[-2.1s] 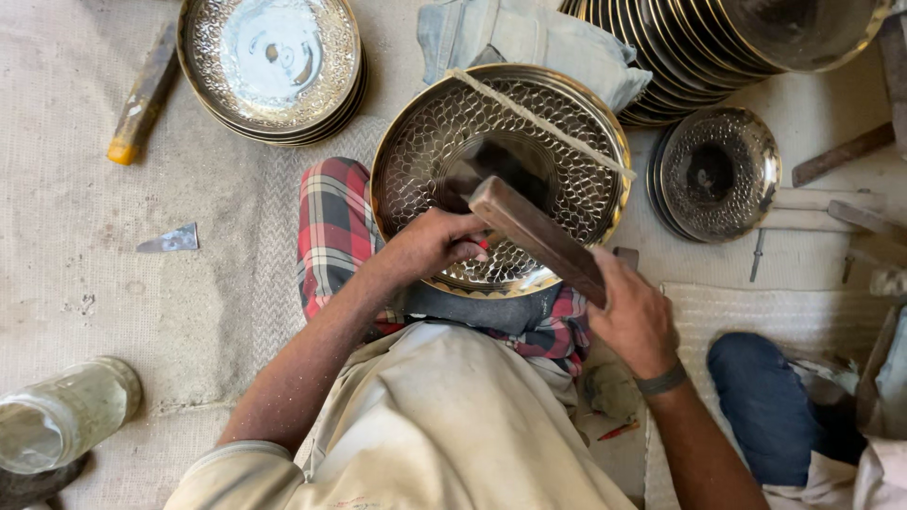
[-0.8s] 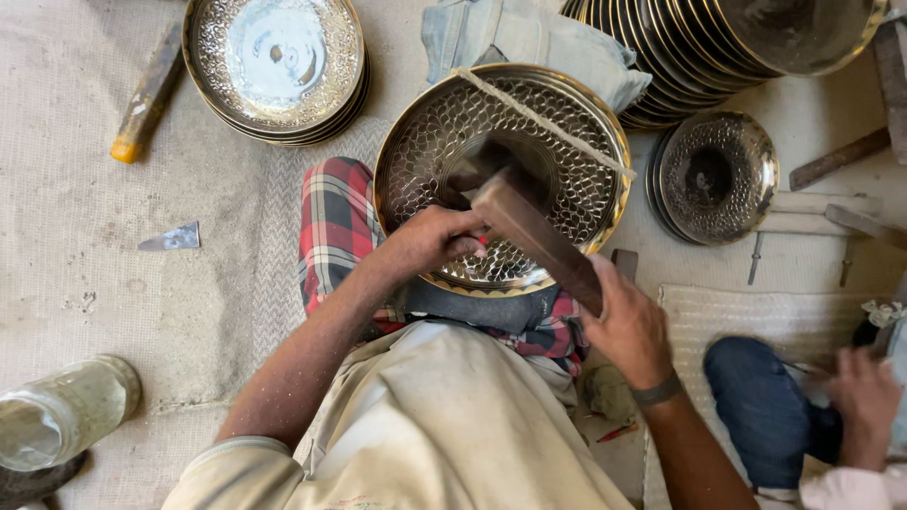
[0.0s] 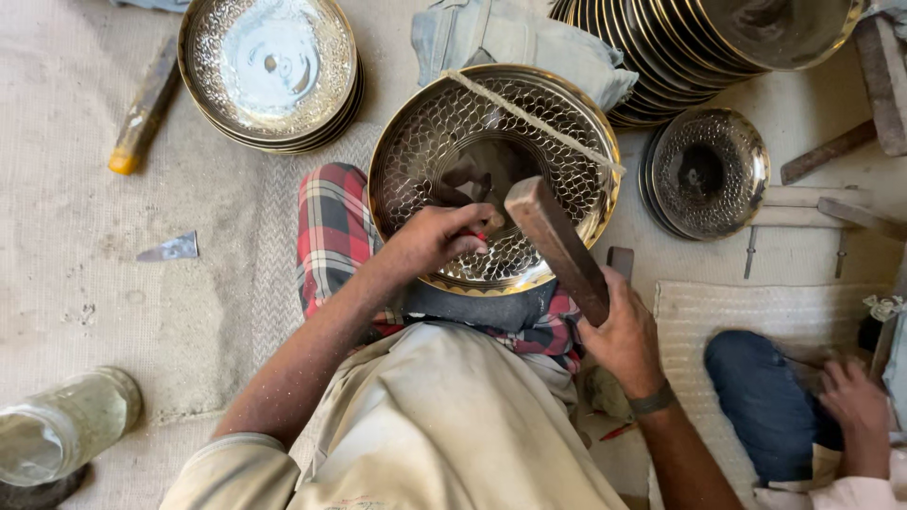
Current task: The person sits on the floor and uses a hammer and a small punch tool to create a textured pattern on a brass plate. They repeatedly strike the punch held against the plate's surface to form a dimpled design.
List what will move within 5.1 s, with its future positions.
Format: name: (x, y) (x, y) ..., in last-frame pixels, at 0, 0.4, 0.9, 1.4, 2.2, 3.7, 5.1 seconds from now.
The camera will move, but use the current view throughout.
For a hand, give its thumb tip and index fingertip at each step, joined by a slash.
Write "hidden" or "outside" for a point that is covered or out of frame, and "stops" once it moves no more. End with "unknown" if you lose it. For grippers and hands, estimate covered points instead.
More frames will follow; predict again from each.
dark wooden bar mallet: (563, 251) (551, 223) (540, 231) (607, 213) (566, 214) (560, 217) (600, 208)
small punch with red band: (485, 231) (486, 229) (482, 234) (491, 231) (489, 227) (494, 217) (506, 211)
left hand: (484, 249)/(495, 213) (483, 248)/(500, 212) (482, 245)/(499, 211) (481, 249)/(499, 213) (484, 247)/(496, 216) (505, 232)/(502, 205) (503, 231)/(519, 190)
right hand: (580, 311)/(598, 264) (582, 295)/(594, 240) (583, 302)/(590, 249) (582, 282)/(605, 242) (581, 285)/(604, 235) (606, 279)/(612, 229) (604, 280)/(628, 232)

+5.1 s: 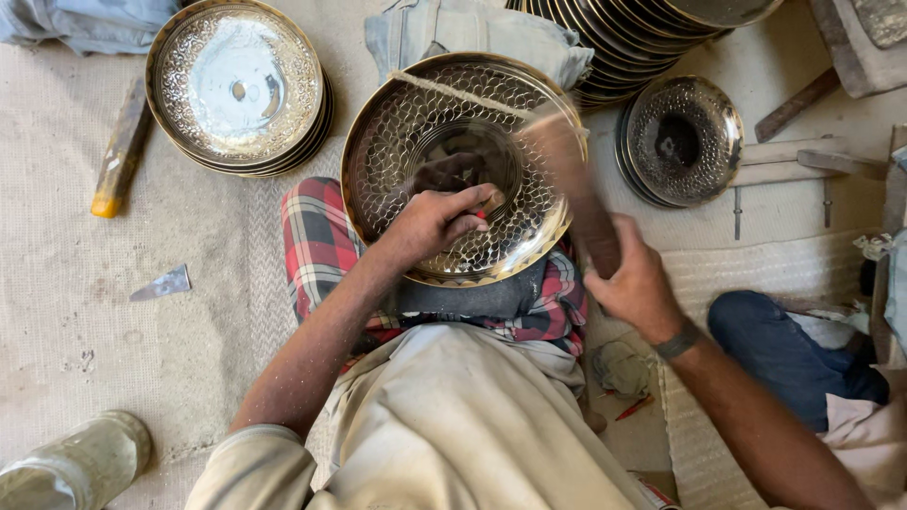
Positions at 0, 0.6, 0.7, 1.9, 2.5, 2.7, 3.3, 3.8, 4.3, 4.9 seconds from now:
dark wooden bar mallet: (578, 194) (600, 180) (574, 189) (575, 234) (568, 222) (560, 225) (539, 195) (556, 180) (514, 204) (572, 157)
small punch with red band: (486, 208) (486, 211) (490, 211) (491, 215) (492, 216) (493, 218) (465, 214) stops
left hand: (486, 228)/(495, 186) (486, 230)/(499, 190) (487, 230)/(499, 189) (483, 232)/(505, 195) (484, 233)/(507, 202) (484, 233)/(509, 202) (471, 230)/(467, 194) (466, 230)/(463, 195) (467, 230)/(462, 206) (466, 234)/(469, 199)
right hand: (592, 264)/(608, 214) (584, 263)/(600, 212) (583, 262)/(601, 211) (577, 299)/(602, 252) (575, 294)/(596, 247) (573, 291)/(597, 247) (580, 263)/(582, 211) (587, 251)/(599, 195) (581, 254)/(573, 206) (563, 248)/(579, 199)

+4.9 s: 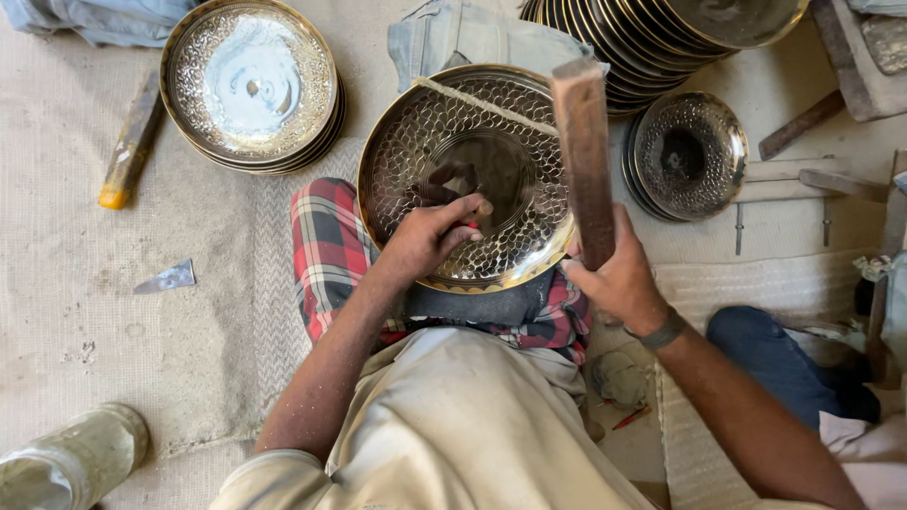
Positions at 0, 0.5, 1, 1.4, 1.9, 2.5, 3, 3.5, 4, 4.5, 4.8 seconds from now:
dark wooden bar mallet: (587, 166) (535, 219) (543, 227) (565, 245) (583, 231) (617, 222) (593, 220) (554, 228) (545, 233) (544, 234) (566, 225)
small punch with red band: (476, 220) (471, 226) (474, 225) (496, 234) stops
left hand: (477, 236)/(482, 202) (477, 237)/(479, 211) (473, 239)/(482, 203) (485, 250)/(513, 216) (488, 256)/(514, 225) (487, 256)/(514, 225) (487, 248)/(506, 213) (485, 248)/(507, 216) stops
right hand: (573, 255)/(591, 207) (585, 282)/(593, 223) (586, 295)/(596, 242) (557, 316)/(576, 274) (556, 301)/(581, 262) (560, 297)/(591, 257) (568, 294)/(593, 258) (564, 304)/(578, 261) (558, 306)/(578, 258) (552, 306)/(569, 257) (554, 305)/(568, 258)

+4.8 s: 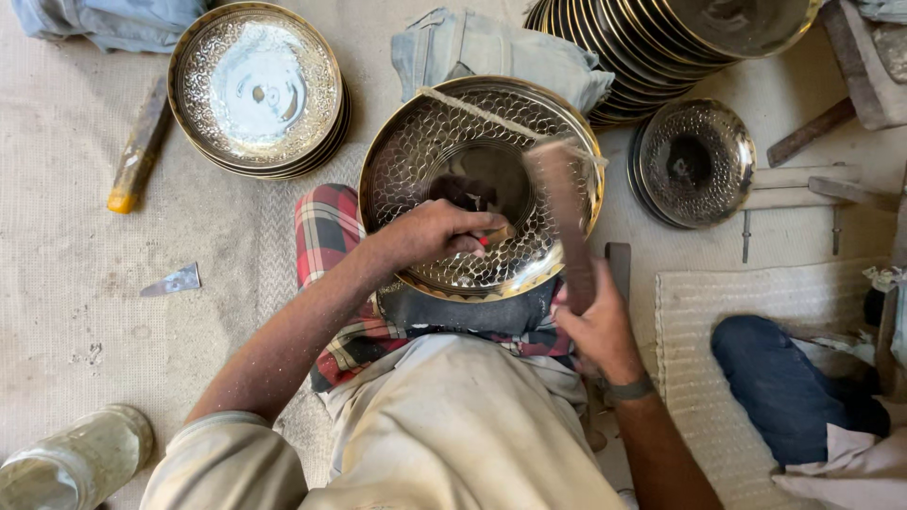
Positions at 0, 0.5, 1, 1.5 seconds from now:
dark wooden bar mallet: (567, 227) (582, 235) (541, 252) (572, 235)
small punch with red band: (492, 237) (491, 239) (486, 238) (474, 226)
left hand: (483, 254)/(507, 221) (481, 256)/(505, 223) (478, 256)/(499, 235) (470, 246)/(480, 211)
right hand: (554, 307)/(569, 260) (561, 309)/(581, 270) (565, 317)/(585, 272) (578, 306)/(600, 262)

